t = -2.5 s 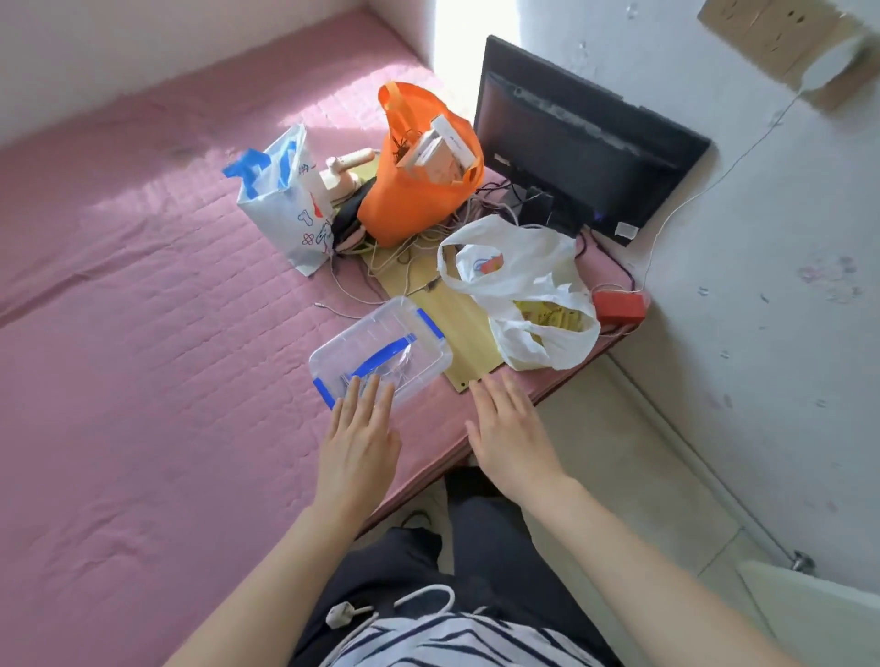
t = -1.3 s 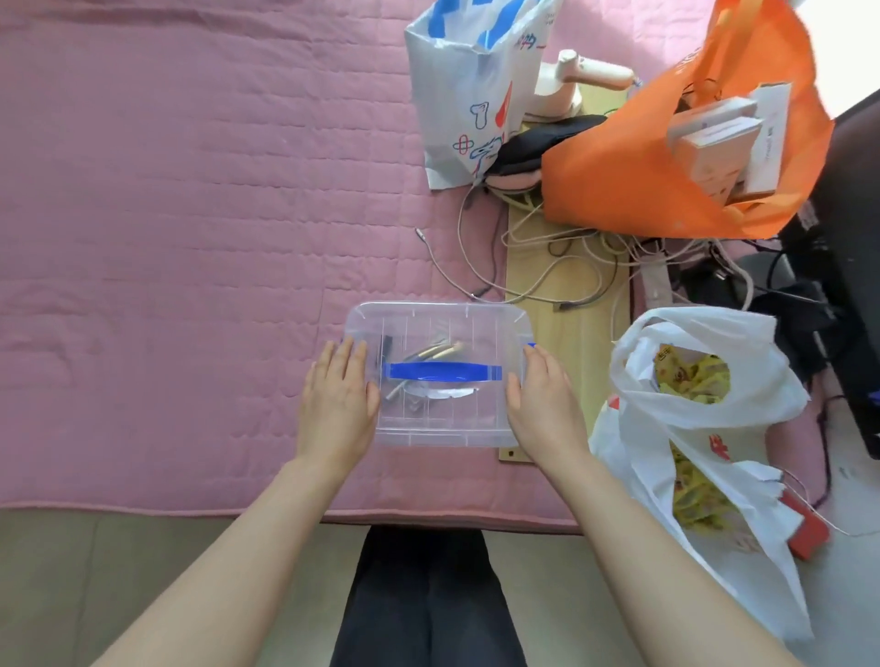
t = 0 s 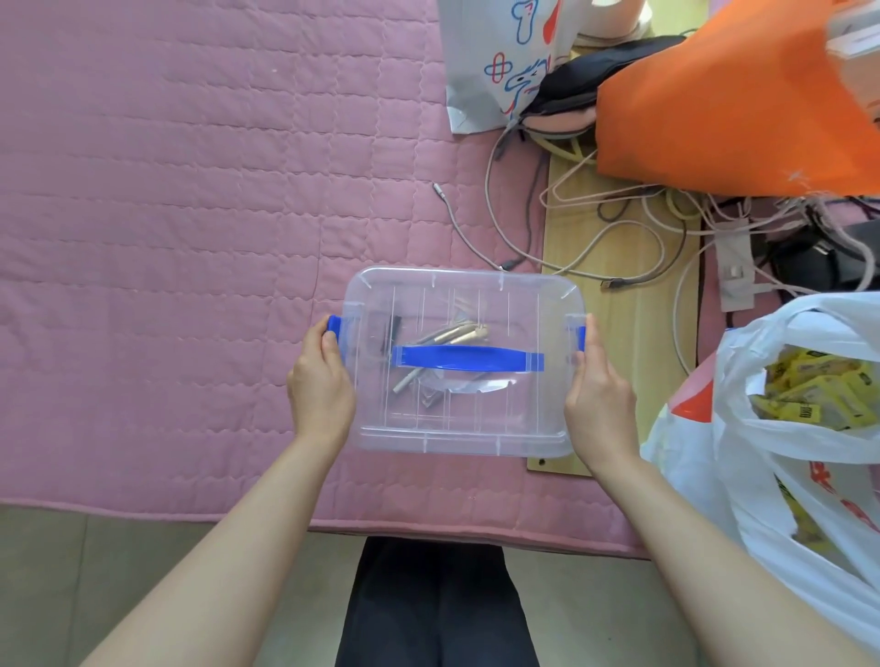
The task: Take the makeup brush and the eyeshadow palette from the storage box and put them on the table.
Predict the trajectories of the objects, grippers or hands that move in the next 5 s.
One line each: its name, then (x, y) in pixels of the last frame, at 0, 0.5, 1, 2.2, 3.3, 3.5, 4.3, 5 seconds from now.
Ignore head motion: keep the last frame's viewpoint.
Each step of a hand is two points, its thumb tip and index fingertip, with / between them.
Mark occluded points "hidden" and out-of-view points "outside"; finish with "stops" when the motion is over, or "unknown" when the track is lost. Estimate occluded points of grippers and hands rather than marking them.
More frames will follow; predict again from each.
clear box lid with blue handle: (465, 360) (464, 361) (461, 366) (469, 180) (447, 231) (446, 223) stops
left hand: (323, 335)/(334, 321) (318, 349)/(342, 355) (453, 370)/(454, 334) (455, 177)/(455, 161) (427, 207)/(431, 183) (422, 196)/(431, 176) (418, 359)/(426, 350) (394, 355)/(395, 323)
right hand: (584, 364)/(598, 316) (601, 364)/(604, 333) (509, 375)/(513, 323) (499, 183)/(502, 159) (482, 224)/(482, 198) (480, 214)/(479, 183) (490, 371)/(488, 340) (472, 347)/(495, 336)

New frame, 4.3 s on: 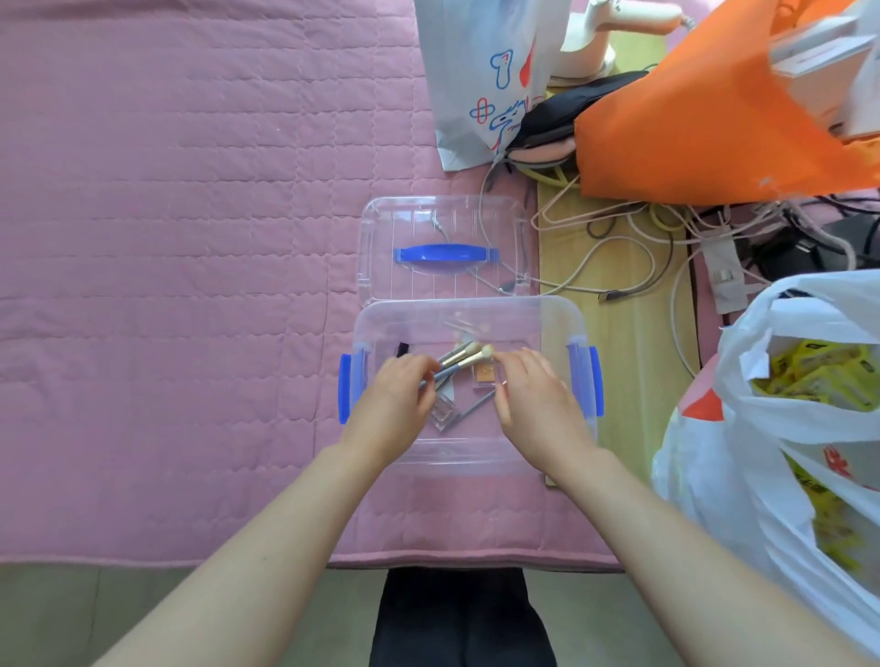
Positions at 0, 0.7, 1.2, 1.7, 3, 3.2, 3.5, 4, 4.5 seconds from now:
black lipstick tube: (401, 352) hidden hidden (430, 361) hidden hidden hidden hidden hidden
slim gray makeup pencil: hidden hidden hidden hidden hidden hidden (444, 356) (433, 374) (428, 366)
white makeup pencil with dark cap: hidden hidden hidden hidden (457, 408) (461, 391) (486, 364) (486, 374) (487, 384)
clear case of pinkish eyeshadow: (443, 411) (443, 411) (443, 411) (443, 411) (443, 411) (443, 411) (443, 411) (459, 405) (478, 398)
left hand: (431, 380)/(437, 371) (406, 380)/(404, 350) (402, 370)/(412, 362) (429, 372)/(426, 363) (434, 379)/(429, 383) (445, 379)/(435, 379) (441, 371)/(437, 363) (422, 392)/(431, 390) (420, 390)/(431, 383)
right hand: (501, 386)/(496, 356) (480, 367)/(502, 355) (473, 371)/(499, 351) (487, 376)/(492, 370) (468, 366)/(470, 382) (472, 354)/(481, 367) (472, 369)/(486, 371) (443, 414)/(461, 387) (461, 392)/(465, 377)

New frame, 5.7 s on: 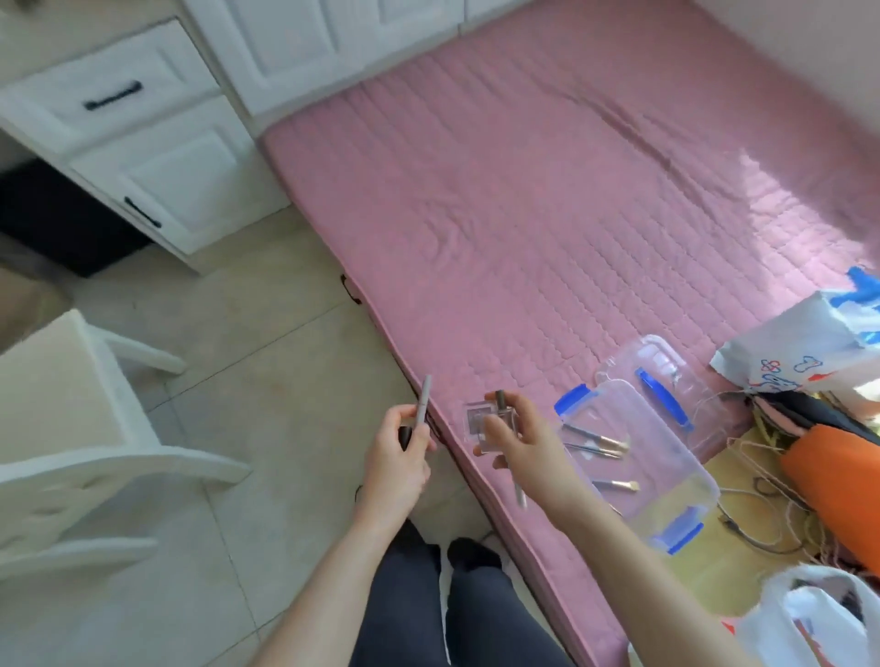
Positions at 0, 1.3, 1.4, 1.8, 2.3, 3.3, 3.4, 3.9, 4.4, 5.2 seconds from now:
black lipstick tube: (406, 436) (20, 244) (3, 208) outside outside outside outside outside stops
slim gray makeup pencil: (422, 404) (75, 233) (59, 201) (45, 133) outside outside (66, 2) (73, 2) (67, 8) (59, 9)
white makeup pencil with dark cap: (510, 447) (100, 202) (88, 169) (55, 95) outside outside outside outside outside outside
clear case of pinkish eyeshadow: (481, 419) (66, 194) (55, 162) (26, 91) outside outside outside outside outside outside
clear case of orange eyeshadow: (490, 432) (83, 199) (71, 167) (39, 95) outside outside outside outside outside outside
left hand: (424, 425)/(428, 419) (27, 227)/(26, 206) (8, 187)/(4, 166) outside outside outside outside outside outside outside
right hand: (492, 417)/(487, 400) (71, 189)/(74, 185) (59, 159)/(62, 156) (27, 85)/(32, 84) outside outside outside outside outside outside

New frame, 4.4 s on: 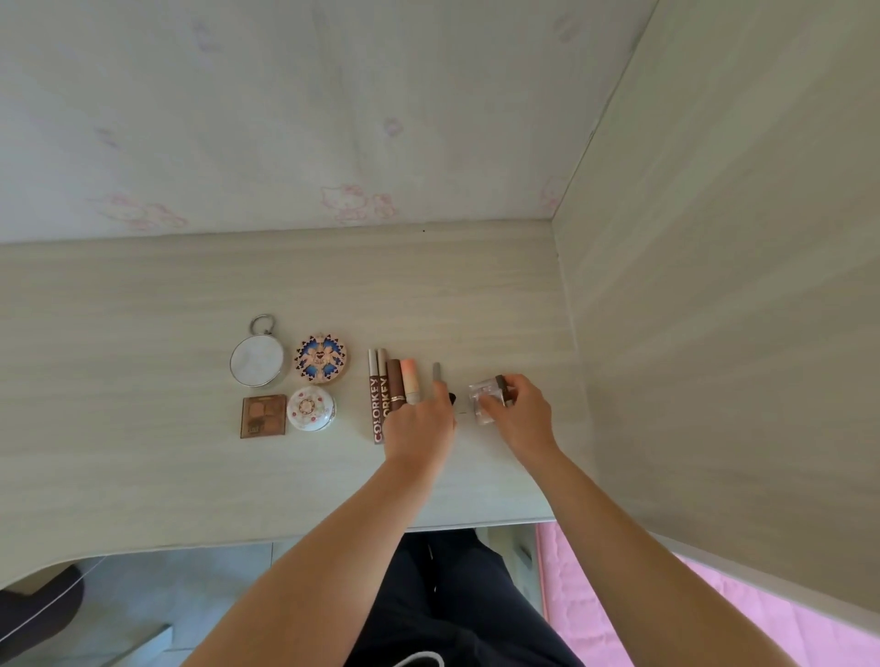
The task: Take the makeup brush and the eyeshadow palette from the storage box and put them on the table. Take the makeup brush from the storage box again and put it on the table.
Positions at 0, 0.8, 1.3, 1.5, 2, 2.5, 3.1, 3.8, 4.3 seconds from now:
black lipstick tube: (451, 399) (455, 401) (442, 382) (435, 382) (433, 390) (430, 398) (430, 398) hidden hidden
white makeup pencil with dark cap: (505, 392) (511, 411) (477, 423) (443, 414) (443, 414) (443, 414) (443, 414) hidden hidden
clear case of orange eyeshadow: (488, 410) (496, 434) hidden hidden hidden (495, 433) (495, 433) hidden hidden
left hand: (438, 414)/(434, 391) (440, 412)/(434, 415) (422, 427)/(434, 400) (425, 431)/(430, 401) (424, 425)/(432, 397) (431, 504)/(463, 463) outside outside outside
right hand: (482, 396)/(493, 385) (511, 420)/(513, 404) (475, 397)/(480, 387) (475, 395)/(474, 381) (500, 414)/(493, 407) (488, 567)/(514, 532) outside outside outside

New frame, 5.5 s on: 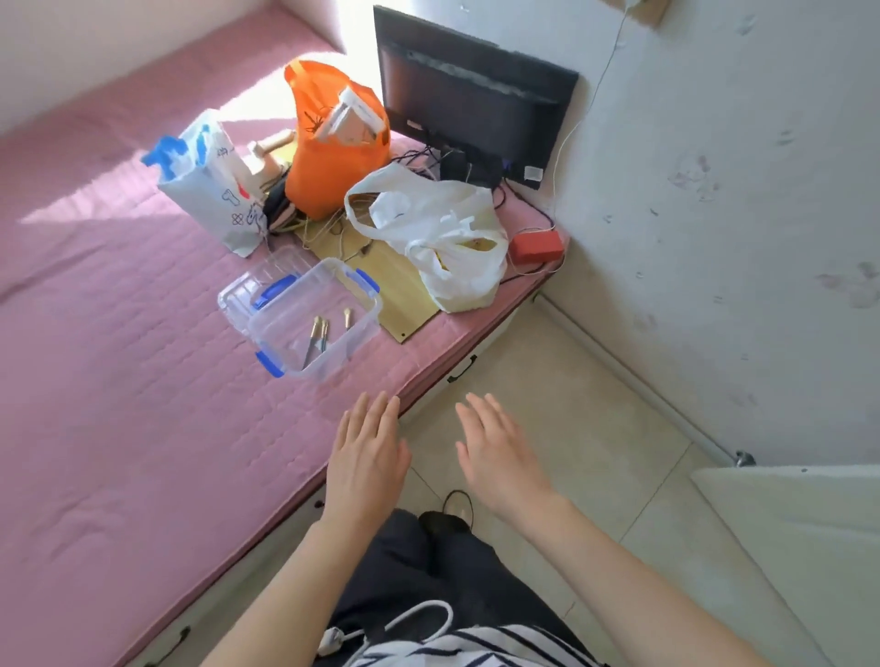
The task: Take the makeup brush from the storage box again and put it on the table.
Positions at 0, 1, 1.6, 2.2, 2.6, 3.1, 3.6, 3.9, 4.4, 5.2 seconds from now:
bunch of gray-handled makeup brushes: (346, 333) (346, 333) (346, 333) (346, 333) (348, 338) (334, 322) (339, 323) (334, 322) (330, 320) (328, 326)
left hand: (397, 449)/(388, 406) (291, 342)/(282, 321) (303, 333)/(296, 324) (304, 347)/(303, 344) (305, 345)/(305, 342) (307, 335)/(305, 334) (317, 342)/(315, 343) (315, 336)/(312, 338) (307, 341)/(307, 345) (313, 352)/(311, 349)
right hand: (459, 436)/(461, 396) (343, 314)/(340, 294) (343, 308)/(346, 303) (358, 328)/(361, 334) (357, 324)/(365, 325) (340, 311)/(345, 313) (338, 326)/(350, 327) (334, 322)/(340, 325) (322, 320)/(331, 328) (329, 331)/(336, 333)

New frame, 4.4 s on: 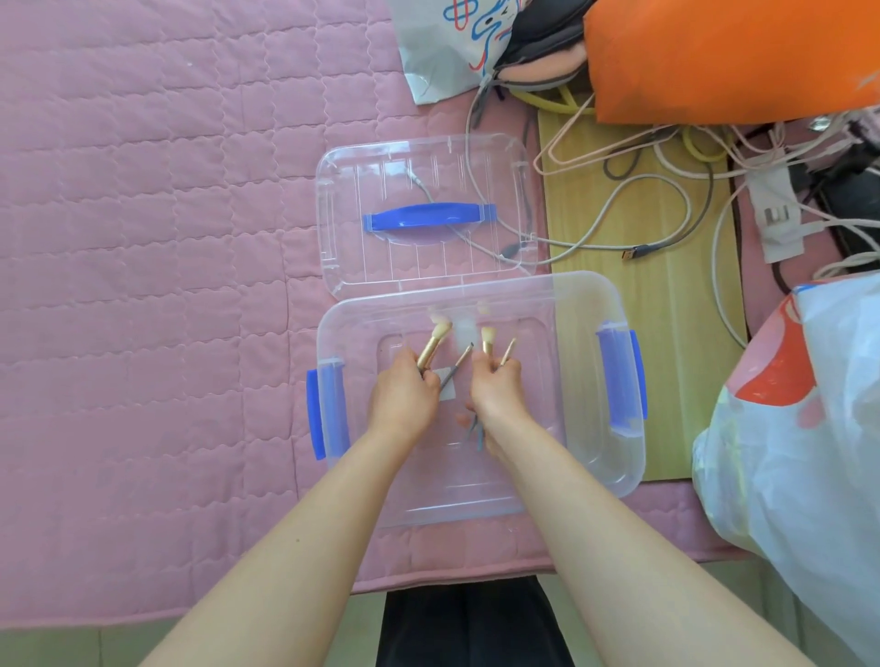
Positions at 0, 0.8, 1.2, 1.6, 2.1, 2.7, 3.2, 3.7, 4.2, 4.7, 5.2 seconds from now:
pair of gray-handled makeup brushes: (430, 358) (421, 369) (426, 368) (424, 420) outside hidden hidden hidden hidden hidden hidden
bunch of gray-handled makeup brushes: (490, 363) (477, 362) (502, 368) (539, 433) outside hidden hidden hidden hidden hidden hidden
left hand: (425, 368)/(420, 376) (421, 390)/(420, 384) (432, 390)/(426, 381) (448, 421)/(436, 410) outside unknown
right hand: (476, 348)/(479, 366) (471, 370)/(479, 371) (493, 365)/(484, 362) (512, 414)/(493, 410) outside unknown

